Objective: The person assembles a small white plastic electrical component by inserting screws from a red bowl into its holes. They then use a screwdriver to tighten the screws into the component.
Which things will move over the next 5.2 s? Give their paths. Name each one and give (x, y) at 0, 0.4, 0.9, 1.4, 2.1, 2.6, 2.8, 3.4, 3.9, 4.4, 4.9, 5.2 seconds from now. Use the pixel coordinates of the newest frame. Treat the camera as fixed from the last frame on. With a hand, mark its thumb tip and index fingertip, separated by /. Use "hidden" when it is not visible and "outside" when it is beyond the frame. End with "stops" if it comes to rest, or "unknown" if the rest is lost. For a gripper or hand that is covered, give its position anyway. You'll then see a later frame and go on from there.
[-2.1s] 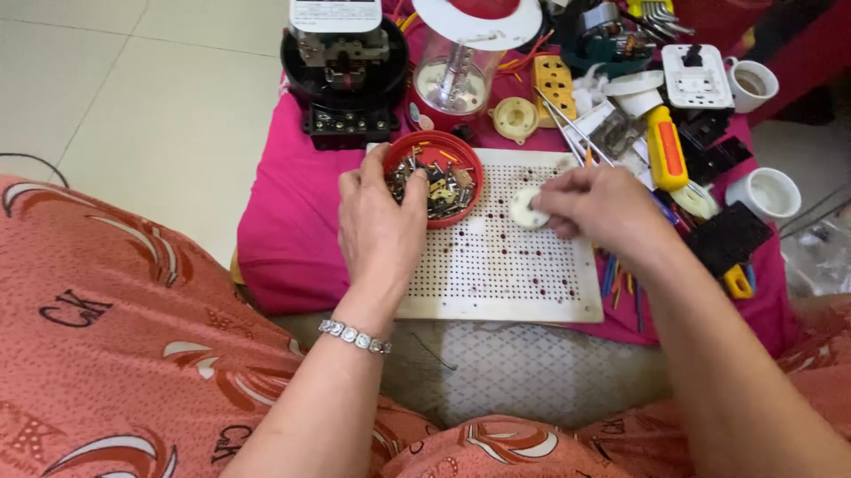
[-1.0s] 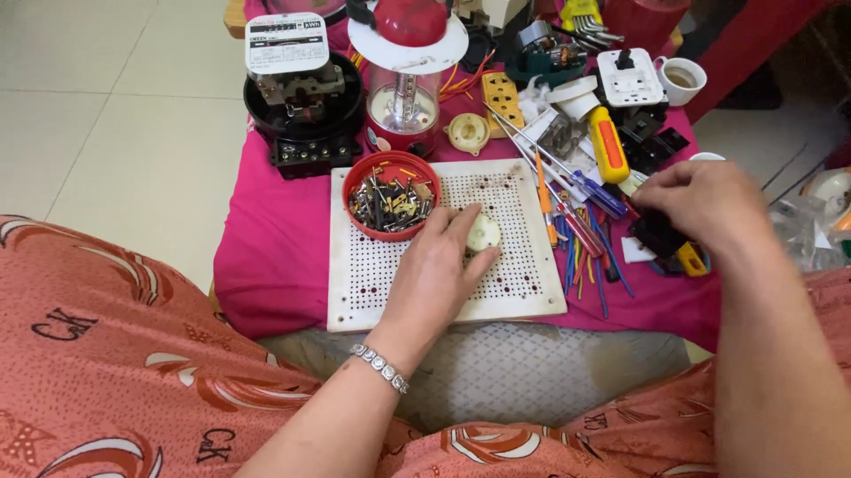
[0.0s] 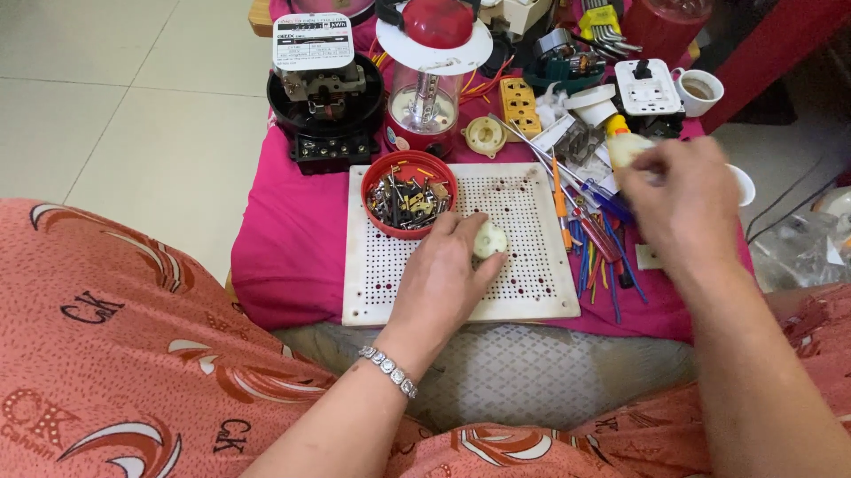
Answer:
large white plastic gear disc: (628, 150) (511, 224) (498, 224) stops
right hand: (624, 175)/(642, 173) (529, 245)/(524, 236) (531, 212)/(526, 208) (525, 213)/(523, 213) (532, 217)/(535, 214) (516, 227)/(507, 221) (516, 226)/(507, 212) (501, 224)/(498, 213) (493, 228)/(489, 216) (522, 214)/(516, 201) (514, 213)/(510, 207) (510, 205)/(507, 204)

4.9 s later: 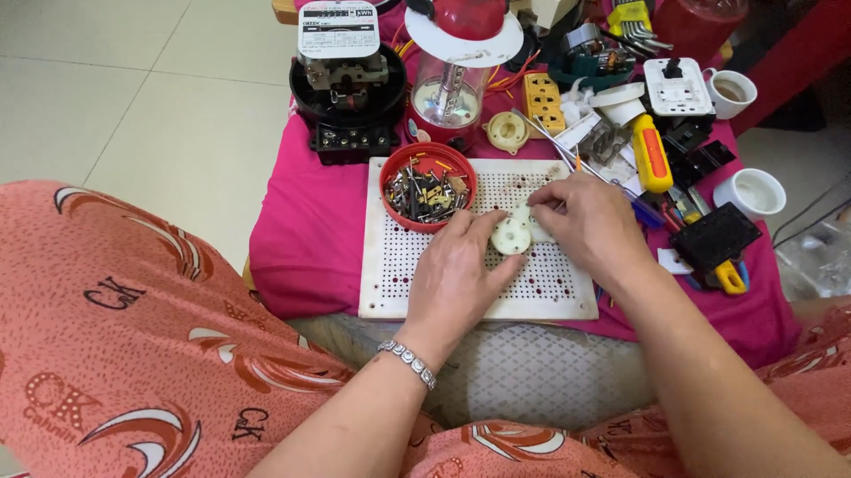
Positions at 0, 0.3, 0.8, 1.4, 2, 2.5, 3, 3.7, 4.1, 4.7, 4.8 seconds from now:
right hand: (539, 211)/(534, 204) (535, 203)/(531, 202) (528, 199)/(535, 205) (535, 230)/(534, 224) (530, 237)/(526, 230) (527, 241)/(536, 235) (552, 211)/(547, 202) (555, 206)/(552, 202) (557, 206)/(554, 205) (559, 208)/(558, 207) (561, 202)/(563, 200)

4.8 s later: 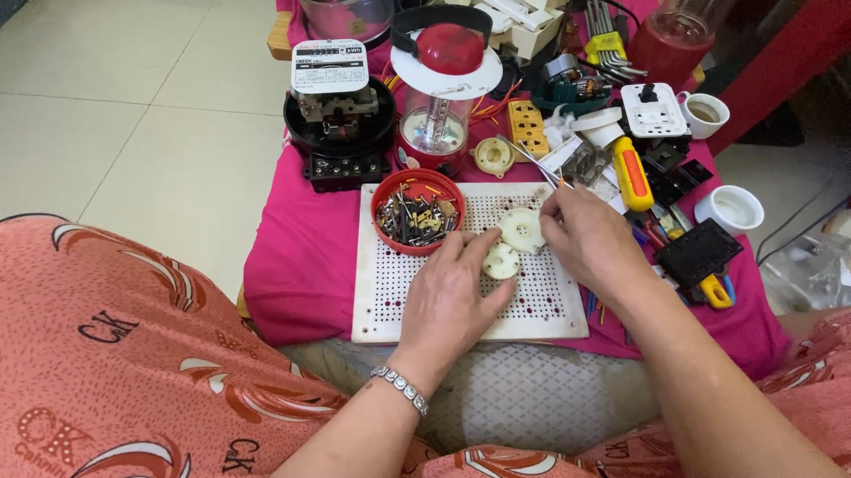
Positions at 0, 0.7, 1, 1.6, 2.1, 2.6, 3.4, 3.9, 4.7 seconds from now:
right hand: (544, 222)/(547, 219) (538, 264)/(526, 249) (526, 273)/(521, 264) (523, 272)/(522, 267) (520, 274)/(519, 269) (516, 280)/(514, 275) (514, 276)/(512, 273) (514, 275)/(513, 273) (519, 271)/(515, 266)

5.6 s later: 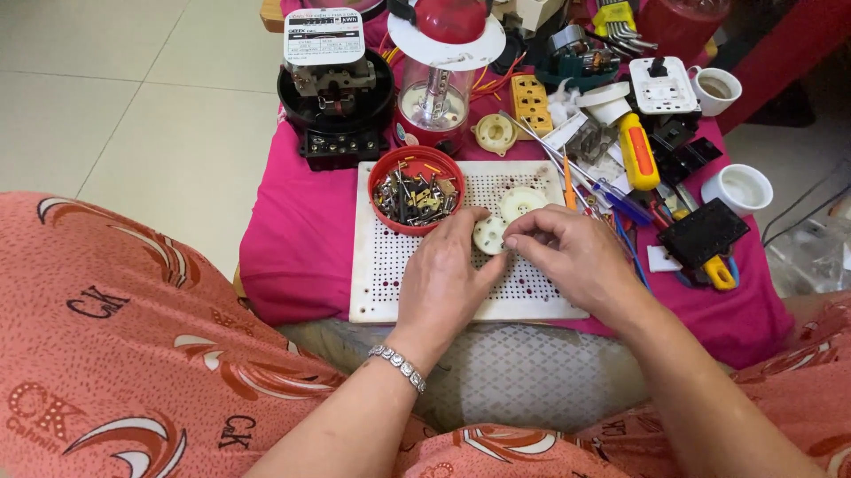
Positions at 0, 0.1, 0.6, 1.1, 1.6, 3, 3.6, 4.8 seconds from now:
cream plastic ring housing: (496, 133) (496, 133) (496, 133) (496, 133) (496, 133) (496, 133) (489, 123) (513, 166)
right hand: (519, 248)/(511, 242) (517, 249)/(511, 243) (523, 243)/(524, 238) (520, 244)/(520, 239) (515, 244)/(516, 234) (520, 149)/(512, 140) (508, 145)/(512, 136) (501, 199)/(530, 137)

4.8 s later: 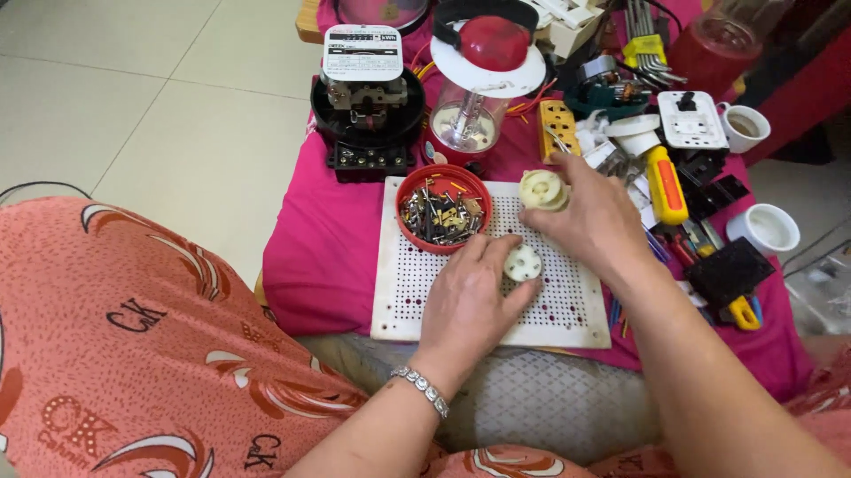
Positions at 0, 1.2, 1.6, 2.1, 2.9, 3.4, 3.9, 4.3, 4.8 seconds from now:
cream plastic ring housing: (541, 190) (523, 213) stops
small cream gear: hidden hidden hidden hidden (574, 209) (534, 242) (529, 243) stops
right hand: (526, 221)/(557, 160) (526, 211)/(544, 213) (582, 201)/(587, 204) (556, 216)/(552, 207) (573, 209)/(567, 200) (528, 257)/(533, 225) (530, 259)/(532, 233) (530, 258)/(534, 234) (524, 223)/(528, 217)

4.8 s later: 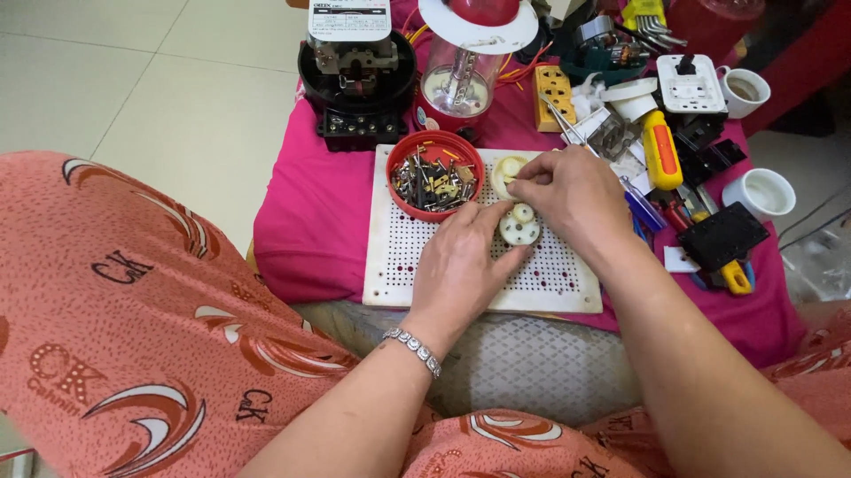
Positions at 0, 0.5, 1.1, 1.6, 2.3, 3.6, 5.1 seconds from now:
small cream gear: hidden (555, 208) (533, 228) stops
small cream gear: hidden (514, 167) (514, 167) (514, 167) (518, 171) (509, 228) (509, 228)
right hand: (520, 191)/(524, 186) (552, 222)/(565, 195) (533, 253)/(538, 223) (550, 208)/(550, 195) (524, 171)/(529, 167) (534, 218)/(538, 202) (558, 171)/(571, 158)

